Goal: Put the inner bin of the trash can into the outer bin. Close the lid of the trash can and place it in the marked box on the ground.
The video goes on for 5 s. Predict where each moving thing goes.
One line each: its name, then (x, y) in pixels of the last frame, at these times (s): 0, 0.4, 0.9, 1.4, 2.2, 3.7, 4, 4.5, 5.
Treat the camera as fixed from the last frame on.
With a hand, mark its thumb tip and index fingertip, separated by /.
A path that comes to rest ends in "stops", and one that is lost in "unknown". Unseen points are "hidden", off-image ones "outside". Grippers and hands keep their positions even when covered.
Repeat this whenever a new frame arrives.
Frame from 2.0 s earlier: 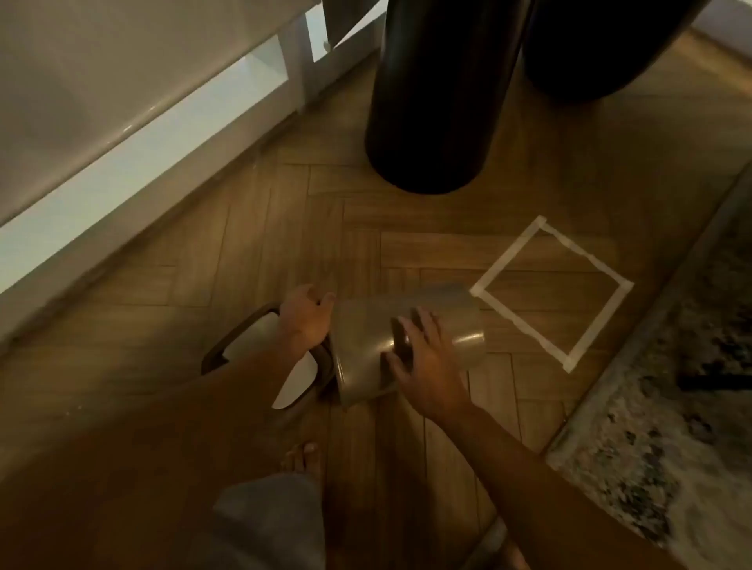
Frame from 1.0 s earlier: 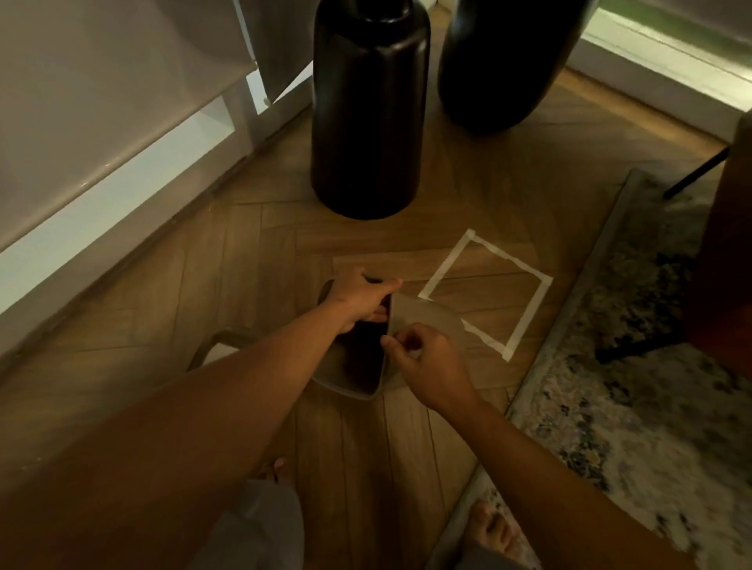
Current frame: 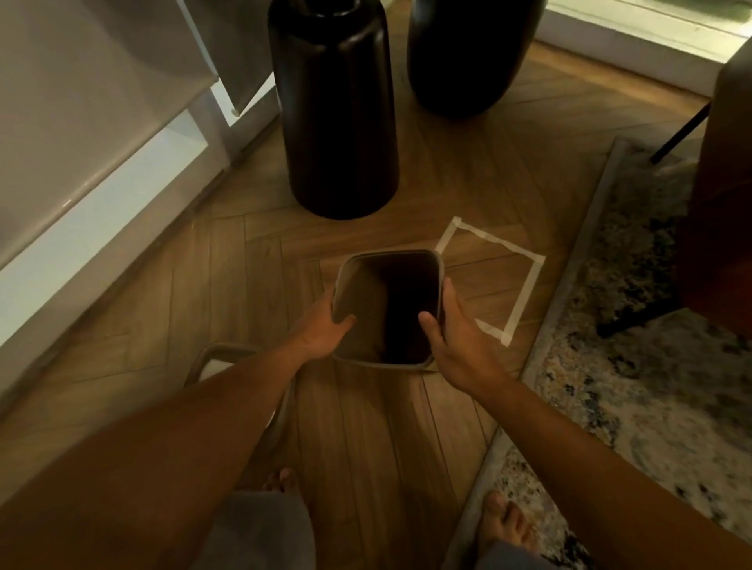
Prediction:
brown plastic trash can body: (389, 309) (407, 303) (417, 314) (409, 328) stops
brown trash can lid with white swing flap: (235, 382) (235, 382) (235, 382) (235, 382) (235, 382) (192, 293) (236, 254) (371, 224) (441, 232)
left hand: (357, 316)/(350, 290) (372, 313)/(364, 268) (382, 314)/(372, 271) (302, 291)/(295, 271) (176, 365)/(173, 357) (151, 284)/(156, 273) (191, 224)/(201, 219) (308, 185)/(310, 176) (374, 208)/(366, 194)
right hand: (421, 310)/(440, 268) (415, 341)/(461, 268) (434, 343)/(468, 291) (381, 290)/(395, 257) (248, 349)/(260, 321) (231, 338)/(245, 298) (262, 329)/(252, 308) (415, 244)/(398, 228) (501, 226)/(495, 203)

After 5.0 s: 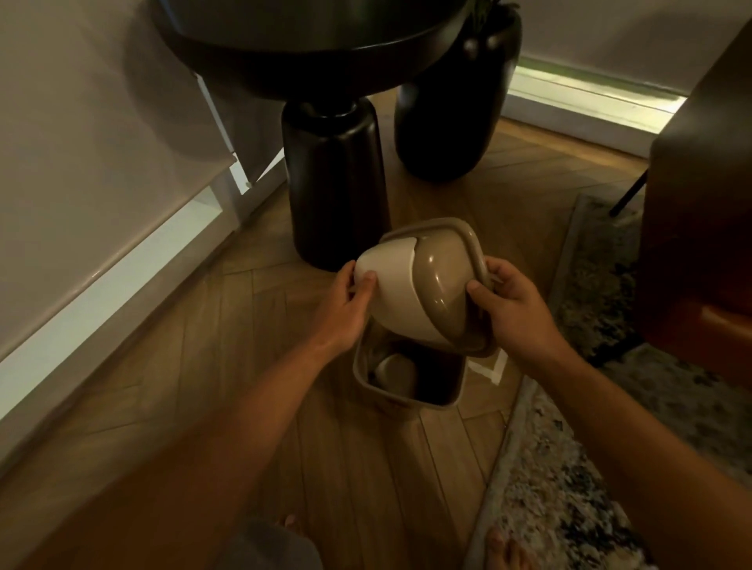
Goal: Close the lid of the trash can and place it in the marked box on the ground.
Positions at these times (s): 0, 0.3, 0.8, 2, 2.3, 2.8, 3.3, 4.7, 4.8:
brown plastic trash can body: (409, 371) (409, 371) (409, 371) (409, 371) (417, 387) (426, 382) (447, 357) (503, 255) (504, 249)
brown trash can lid with white swing flap: (425, 287) (428, 298) (417, 322) (415, 344) (421, 347) (429, 341) (445, 321) (511, 217) (515, 211)
left hand: (373, 269)/(366, 256) (386, 288)/(374, 270) (383, 316)/(367, 290) (380, 335)/(370, 320) (380, 336)/(382, 335) (386, 329)/(389, 328) (409, 311)/(409, 305) (486, 208)/(484, 207) (490, 203)/(483, 200)
right hand: (472, 281)/(467, 262) (487, 282)/(490, 273) (453, 315)/(465, 296) (444, 365)/(452, 341) (443, 378)/(460, 346) (439, 385)/(485, 346) (457, 362)/(497, 324) (521, 243)/(550, 220) (523, 237)/(552, 214)

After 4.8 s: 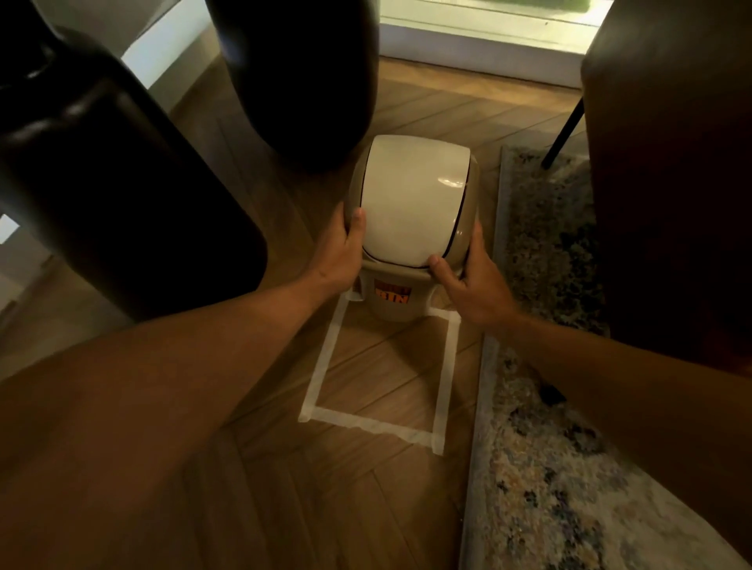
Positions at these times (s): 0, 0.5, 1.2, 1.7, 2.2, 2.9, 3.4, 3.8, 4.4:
brown plastic trash can body: (401, 283) (401, 270) (392, 331) (386, 379) (383, 387) (383, 385) (388, 416) (389, 440) (388, 407)
brown trash can lid with white swing flap: (414, 203) (413, 189) (403, 247) (396, 294) (397, 298) (397, 298) (402, 327) (403, 351) (406, 315)
left hand: (362, 207)/(359, 198) (374, 206)/(359, 189) (357, 285)/(336, 257) (348, 340)/(322, 308) (346, 347)/(324, 312) (346, 346)/(323, 305) (348, 377)/(328, 332) (357, 405)/(313, 325) (375, 370)/(343, 300)
right hand: (429, 253)/(466, 205) (429, 237)/(464, 191) (430, 307)/(455, 248) (426, 361)/(455, 295) (418, 370)/(459, 296) (421, 372)/(456, 297) (425, 408)/(464, 325) (431, 460)/(496, 343) (418, 396)/(477, 313)

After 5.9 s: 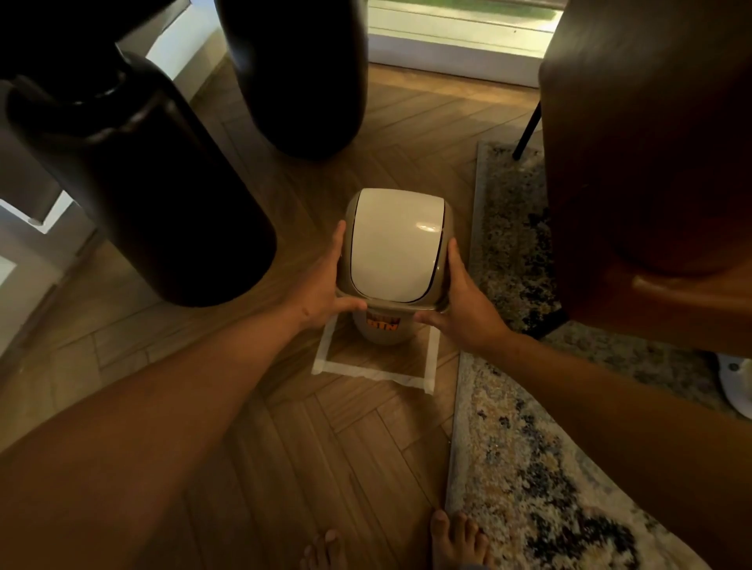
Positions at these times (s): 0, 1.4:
left hand: (369, 306)/(340, 219) (355, 295)/(341, 242)
right hand: (414, 318)/(452, 232) (420, 306)/(435, 262)

